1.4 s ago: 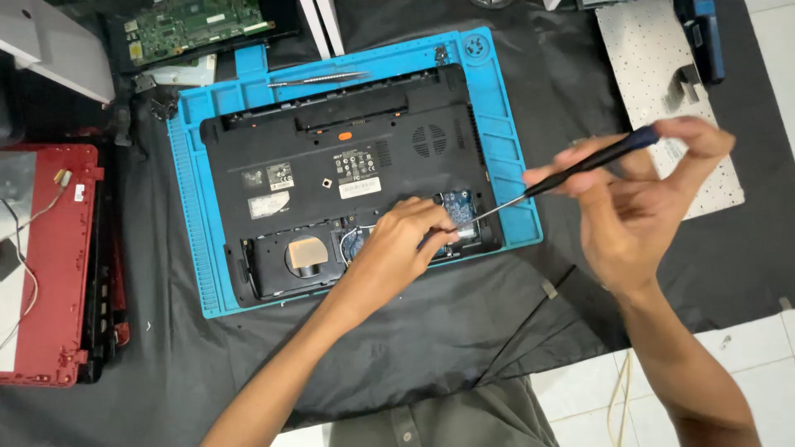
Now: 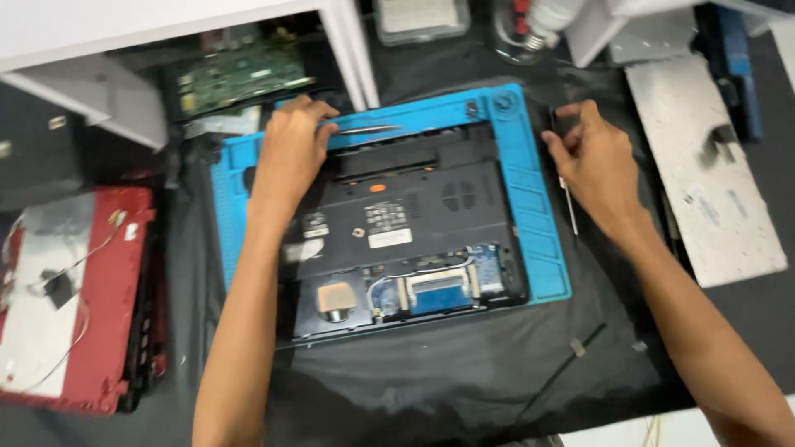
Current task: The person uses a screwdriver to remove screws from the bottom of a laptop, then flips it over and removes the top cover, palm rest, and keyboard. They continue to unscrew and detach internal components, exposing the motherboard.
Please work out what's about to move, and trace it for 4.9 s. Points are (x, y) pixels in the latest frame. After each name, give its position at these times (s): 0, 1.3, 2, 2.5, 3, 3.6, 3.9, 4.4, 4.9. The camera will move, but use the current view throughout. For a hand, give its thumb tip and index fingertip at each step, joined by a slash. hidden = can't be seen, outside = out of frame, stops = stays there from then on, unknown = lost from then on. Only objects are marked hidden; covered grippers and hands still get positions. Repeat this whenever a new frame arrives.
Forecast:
metal tweezers: (354, 130) (474, 202) (473, 204) (470, 219) (408, 262) (412, 274) (412, 280) (419, 283) (444, 264)
thin white antenna cable: (416, 271) (416, 271) (416, 271) (416, 271) (416, 271) (416, 271) (387, 285) (386, 285) (393, 284)
left hand: (334, 126)/(334, 114) (272, 257)/(242, 230) (275, 266)/(256, 241) (342, 302)/(334, 291) (363, 326)/(363, 296) (375, 301)/(367, 296) (373, 300)/(367, 287) (368, 295)/(370, 279) (373, 293)/(374, 285)
right hand: (547, 135)/(566, 118) (495, 222)/(493, 236) (495, 221)/(491, 239) (479, 240)/(483, 223) (417, 270)/(416, 255) (415, 284)/(417, 270) (419, 281)/(417, 277) (424, 282)/(421, 277) (440, 271)/(445, 262)

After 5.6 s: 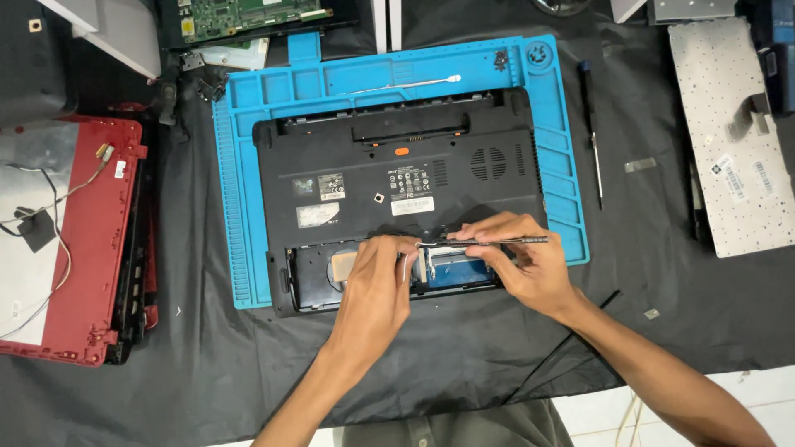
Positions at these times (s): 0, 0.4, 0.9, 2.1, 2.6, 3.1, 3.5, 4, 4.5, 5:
metal tweezers: (487, 242) (499, 244) (509, 235) (489, 246) (511, 239) (553, 228) (538, 239) (559, 232) (582, 217) (562, 222)
thin white antenna cable: (435, 245) (436, 247) (439, 248) (445, 251) (453, 244) (466, 246) (472, 244) (486, 242) (495, 235) (495, 235)
left hand: (410, 261)/(407, 250) (417, 248)/(415, 223) (427, 254)/(428, 239) (418, 252)/(428, 239) (431, 238)/(434, 232) (460, 315)/(455, 227) (435, 264)/(451, 246) (469, 244)/(464, 243) (461, 254)/(478, 234) (491, 233)/(482, 234)
right hand: (477, 250)/(484, 238) (481, 246)/(488, 239) (493, 241)/(506, 229) (476, 252)/(481, 240) (495, 243)/(501, 234) (529, 236)/(543, 223) (518, 246)/(531, 234) (531, 237)/(549, 229) (557, 222)/(572, 211) (540, 229)/(553, 221)

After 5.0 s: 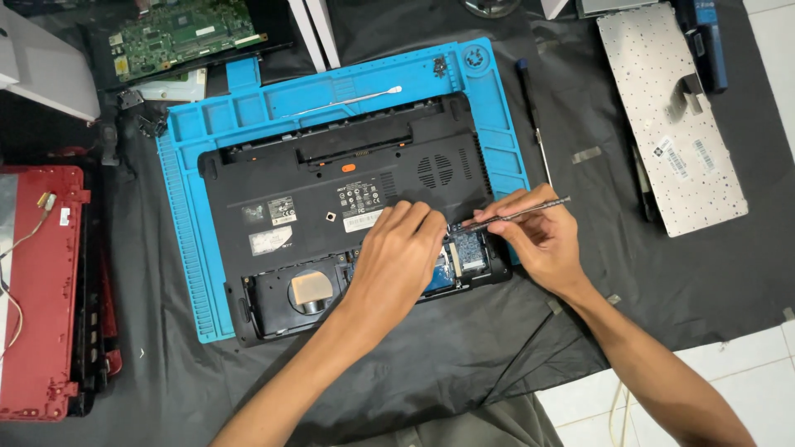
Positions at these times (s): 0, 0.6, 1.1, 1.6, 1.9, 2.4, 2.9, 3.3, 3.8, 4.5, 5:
black screwdriver with blue cap: (537, 129) (537, 129) (537, 129) (601, 22) (535, 14) (515, 27) (504, 13) (502, 24) (504, 18) (505, 21) (499, 9)
metal tweezers: (511, 215) (568, 158) (501, 192) stops
thin white antenna cable: (448, 235) (428, 225) (399, 249) stops
left hand: (444, 234)/(434, 235) (431, 227)/(423, 224) (418, 211)/(401, 199) (439, 118)/(443, 113) (450, 87)/(465, 75) (451, 90)/(464, 80) (454, 94)/(460, 85) stops
right hand: (494, 224)/(504, 214) (567, 163)/(549, 155) (525, 131)/(539, 113) (600, 23)/outside (534, 33)/outside (514, 46)/outside (488, 24)/outside (500, 12)/outside (492, 16)/outside outside (482, 21)/outside

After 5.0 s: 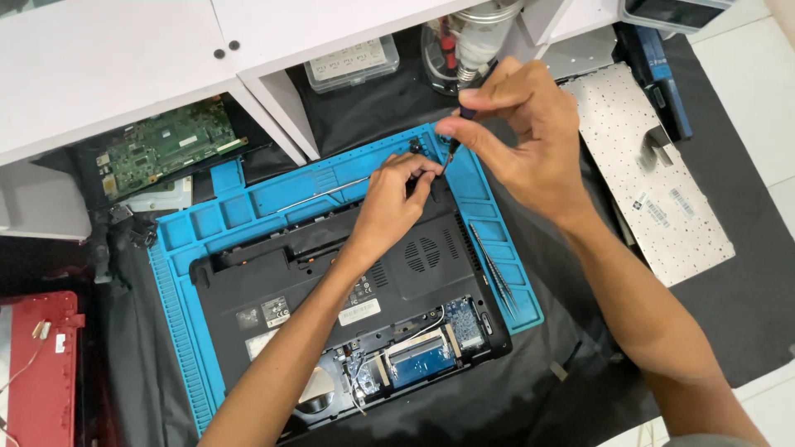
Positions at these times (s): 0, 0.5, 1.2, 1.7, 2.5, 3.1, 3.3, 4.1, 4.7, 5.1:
black screwdriver with blue cap: (463, 122) (453, 126) (464, 130) (463, 132) (463, 135) (462, 135) (463, 132) (482, 100) (539, 185) (545, 194)
left hand: (433, 174)/(439, 169) (433, 174)/(437, 168) (428, 174)/(430, 167) (429, 177)/(432, 166) (428, 173)/(432, 164) (427, 173)/(433, 164) (427, 173)/(433, 164) (438, 175)/(437, 164) (448, 172)/(436, 167) (453, 134)/(446, 131)
right hand: (450, 130)/(480, 103) (454, 130)/(472, 105) (456, 139)/(491, 92) (480, 120)/(499, 89) (467, 124)/(498, 90) (464, 131)/(498, 96) (466, 131)/(492, 90) (497, 83)/(543, 20) (525, 157)/(530, 128) (525, 153)/(527, 125)

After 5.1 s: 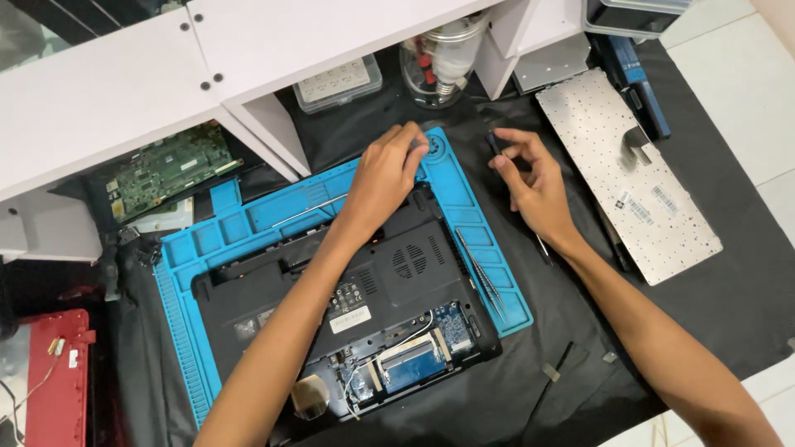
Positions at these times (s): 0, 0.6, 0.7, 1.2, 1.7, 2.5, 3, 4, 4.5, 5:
black screwdriver with blue cap: (520, 199) (520, 196) (520, 196) (521, 197) (521, 196) (519, 197) (519, 198) (512, 182) (196, 216) (100, 268)
left hand: (425, 146)/(419, 144) (418, 143)/(435, 129) (406, 146)/(431, 128) (405, 155)/(424, 138) (405, 155)/(423, 140) (408, 155)/(431, 133) (404, 156)/(427, 137) (187, 273)/(194, 256) (164, 303)/(164, 274) (169, 303)/(166, 278)
right hand: (498, 160)/(499, 134) (499, 161)/(499, 133) (501, 161)/(500, 133) (500, 160)/(501, 133) (501, 160)/(500, 133) (499, 161)/(499, 133) (499, 160)/(499, 133) (487, 146)/(477, 139) (214, 203)/(192, 161) (119, 257)/(84, 222)

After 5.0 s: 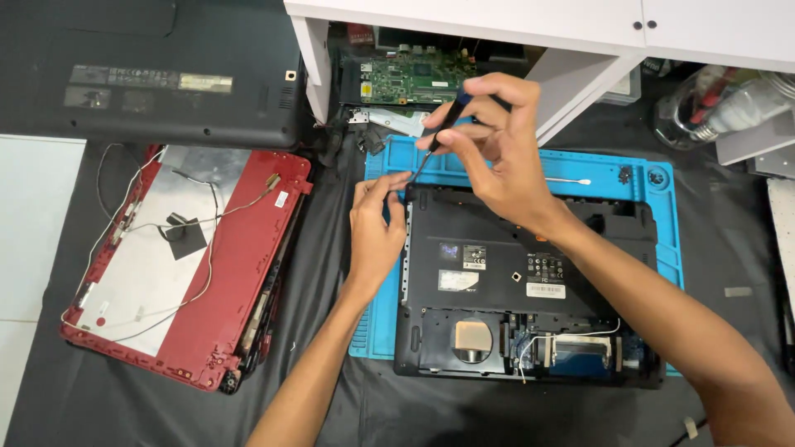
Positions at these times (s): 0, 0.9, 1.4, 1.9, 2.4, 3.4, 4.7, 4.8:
black screwdriver with blue cap: (439, 138) (436, 143) (424, 147) (437, 142) (445, 148) (426, 145) (434, 141) (437, 141)
left hand: (392, 197)/(406, 175) (413, 195)/(412, 181) (410, 193)/(409, 184) (412, 196)/(408, 185) (411, 196)/(408, 186) (410, 196)/(407, 184) (377, 191)/(380, 172) (383, 191)/(383, 171)
right hand: (450, 137)/(477, 93) (419, 126)/(443, 98) (415, 122)/(427, 110) (435, 117)/(433, 94) (420, 140)/(440, 101) (417, 139)/(423, 81) (446, 131)/(483, 91) (452, 131)/(490, 93)

